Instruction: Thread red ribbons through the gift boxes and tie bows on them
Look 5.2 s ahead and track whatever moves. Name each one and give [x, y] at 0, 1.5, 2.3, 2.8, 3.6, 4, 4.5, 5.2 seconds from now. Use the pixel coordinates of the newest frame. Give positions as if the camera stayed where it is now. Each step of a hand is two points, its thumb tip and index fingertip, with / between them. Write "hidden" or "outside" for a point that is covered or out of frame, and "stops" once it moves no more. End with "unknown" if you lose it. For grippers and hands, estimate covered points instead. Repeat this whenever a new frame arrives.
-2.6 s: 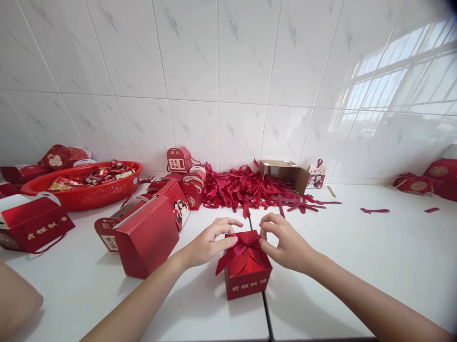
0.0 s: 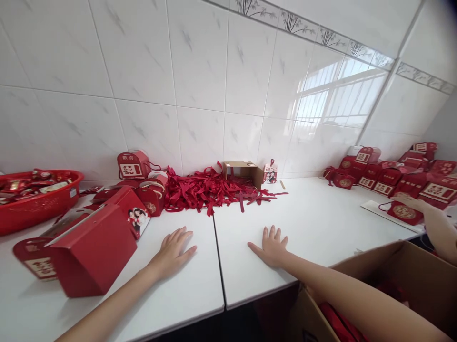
left hand: [194, 244]/[193, 232] [190, 245]/[188, 236] [191, 243]/[186, 236] [189, 240]/[185, 234] [207, 208]/[206, 196] [213, 207]/[217, 199] [214, 205]/[216, 201] [211, 225]/[214, 218]
right hand: [248, 240]/[267, 226] [253, 236]/[273, 229] [254, 236]/[272, 229] [256, 237]/[272, 230] [249, 233]/[266, 227] [246, 229]/[254, 218] [241, 208]/[243, 201] [242, 208]/[243, 208]

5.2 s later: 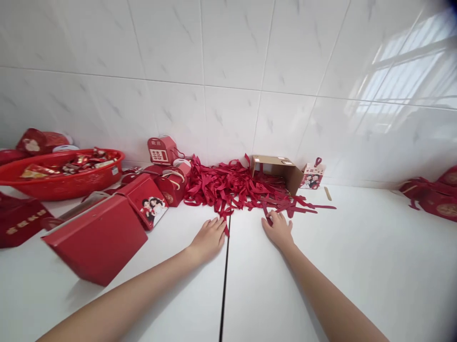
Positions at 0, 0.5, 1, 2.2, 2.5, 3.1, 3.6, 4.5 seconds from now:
long red satin ribbon: [225, 226] [208, 243] [204, 232] [206, 244] [210, 248] [231, 247] [228, 247] [196, 219]
red satin ribbon: [223, 205] [212, 213] [213, 234] stops
left hand: [223, 233]/[228, 224] [204, 244]/[211, 241] [200, 224]/[201, 225] [210, 251]/[212, 243] [211, 257]/[212, 257] [217, 279]/[223, 282] [207, 288]/[204, 283] [175, 215]/[166, 203]
right hand: [265, 219]/[266, 218] [261, 222]/[263, 215] [227, 228]/[221, 231] [229, 230]/[212, 227] [242, 223]/[226, 219] [253, 204]/[243, 202] [257, 200]/[248, 199] [221, 219]/[227, 236]

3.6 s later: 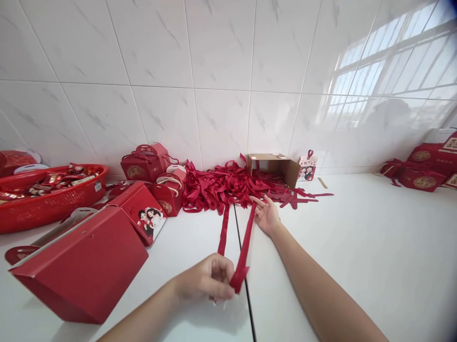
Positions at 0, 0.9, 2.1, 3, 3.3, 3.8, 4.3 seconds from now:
long red satin ribbon: [246, 247] [207, 220] [209, 230] [209, 235] [211, 234] [211, 232] [222, 230]
left hand: [237, 292]/[230, 290] [185, 217]/[173, 205] [182, 218]/[171, 203] [207, 231]/[169, 203] [206, 230]/[171, 205] [203, 227]/[170, 206] [203, 236]/[180, 214]
right hand: [264, 195]/[254, 195] [232, 218]/[242, 236] [239, 234]/[250, 248] [239, 244]/[252, 255] [240, 243]/[255, 252] [238, 231]/[254, 242] [255, 206]/[261, 219]

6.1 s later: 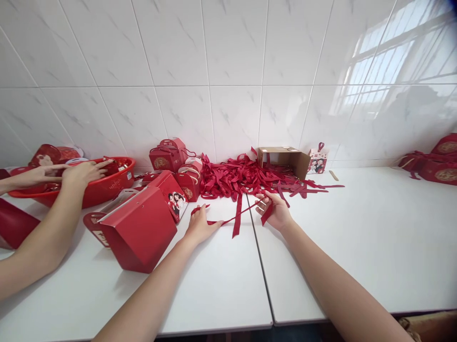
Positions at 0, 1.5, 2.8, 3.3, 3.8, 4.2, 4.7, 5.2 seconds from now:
long red satin ribbon: [241, 213] [273, 207] [241, 219] [238, 220] stops
red satin ribbon: [238, 218] [238, 218] [238, 218] [238, 218] [235, 205] [234, 204] stops
right hand: [265, 192]/[269, 201] [317, 188]/[309, 189] [257, 208]/[257, 206] [242, 216]/[242, 214] [245, 222]/[240, 227] [244, 226]/[236, 227] [243, 225]/[237, 229] [243, 222]/[240, 217]

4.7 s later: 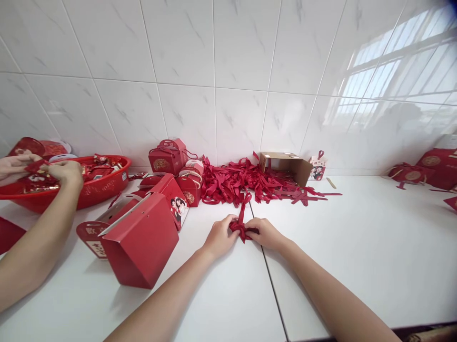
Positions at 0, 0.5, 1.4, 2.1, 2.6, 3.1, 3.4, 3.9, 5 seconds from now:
red satin ribbon: [242, 212] [241, 211] [244, 209] [244, 209] [235, 216] [219, 235] stops
left hand: [237, 230]/[241, 220] [236, 230]/[245, 222] [231, 225]/[239, 213] [230, 222]/[233, 207] [229, 225]/[228, 206] [238, 220]/[239, 220] [237, 218]/[236, 219] [238, 220]/[236, 221] [162, 255]/[72, 243]
right hand: [250, 233]/[244, 238] [250, 230]/[246, 224] [247, 224]/[243, 214] [249, 220]/[250, 222] [259, 209]/[255, 213] [253, 219]/[248, 218] [250, 216]/[249, 217] [250, 218]/[249, 219] [286, 198]/[288, 200]

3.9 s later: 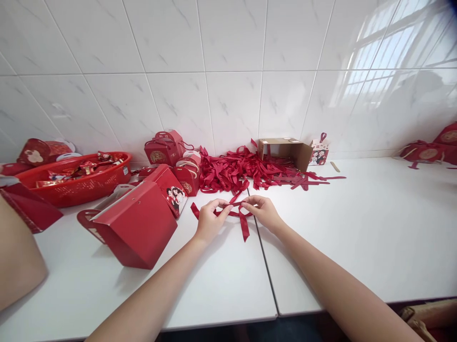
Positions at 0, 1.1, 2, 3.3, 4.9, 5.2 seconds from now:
plain red gift box: [136, 225] [136, 225] [227, 182] [224, 184] [234, 164] [234, 164]
gold paper handle strip: hidden hidden hidden hidden [265, 152] [269, 161]
left hand: [231, 206]/[230, 207] [148, 238]/[52, 225] [233, 189]/[211, 170] [232, 191]/[220, 184] [195, 132]/[183, 122] unknown
right hand: [242, 203]/[242, 205] [282, 183]/[284, 186] [301, 188]/[299, 181] [285, 165]/[288, 162] [268, 136]/[269, 126] [263, 141]/[258, 136]

